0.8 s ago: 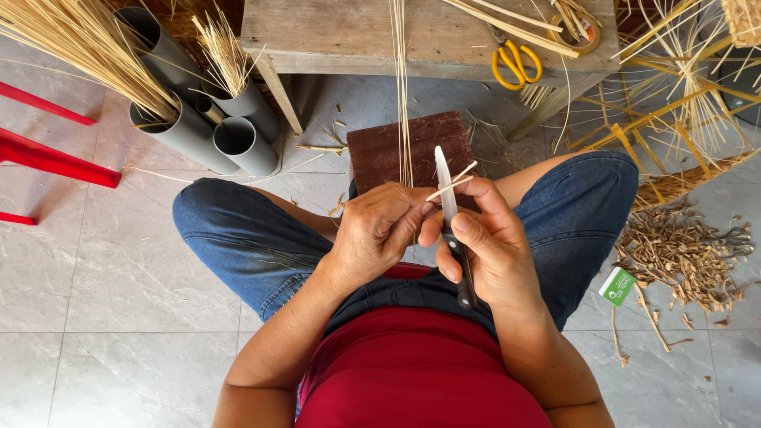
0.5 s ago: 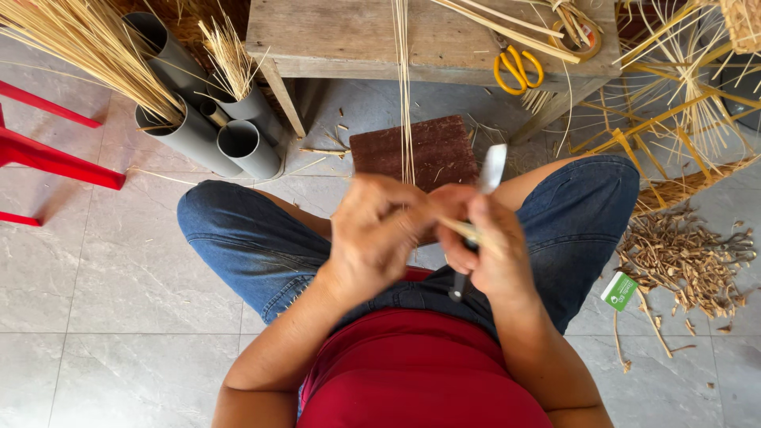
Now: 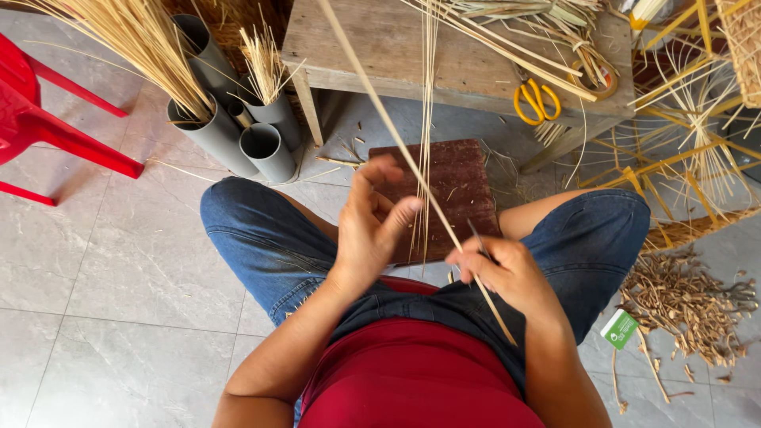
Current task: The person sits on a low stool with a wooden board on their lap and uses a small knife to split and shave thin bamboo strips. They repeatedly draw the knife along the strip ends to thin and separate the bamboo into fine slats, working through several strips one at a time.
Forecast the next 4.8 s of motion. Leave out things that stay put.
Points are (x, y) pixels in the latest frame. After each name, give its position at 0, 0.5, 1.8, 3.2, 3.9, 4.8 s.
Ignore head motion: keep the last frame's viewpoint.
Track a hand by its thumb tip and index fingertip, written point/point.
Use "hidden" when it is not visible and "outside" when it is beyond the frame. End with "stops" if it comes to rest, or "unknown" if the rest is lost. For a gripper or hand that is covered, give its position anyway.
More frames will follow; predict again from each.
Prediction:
small black-handled knife: (483, 245) hidden (464, 255) stops
long thin bamboo strip: (416, 172) (423, 244) (463, 268) (459, 268) (460, 265) (446, 225)
left hand: (415, 204)/(389, 171) (307, 113)/(318, 98) (450, 223)/(451, 201) (446, 221)/(449, 198) (445, 213)/(450, 193) (443, 212)/(443, 196)
right hand: (465, 257)/(456, 265) (518, 356)/(521, 368) (472, 240)/(456, 207) (468, 238)/(452, 206) (467, 235)/(450, 201) (457, 233)/(448, 202)

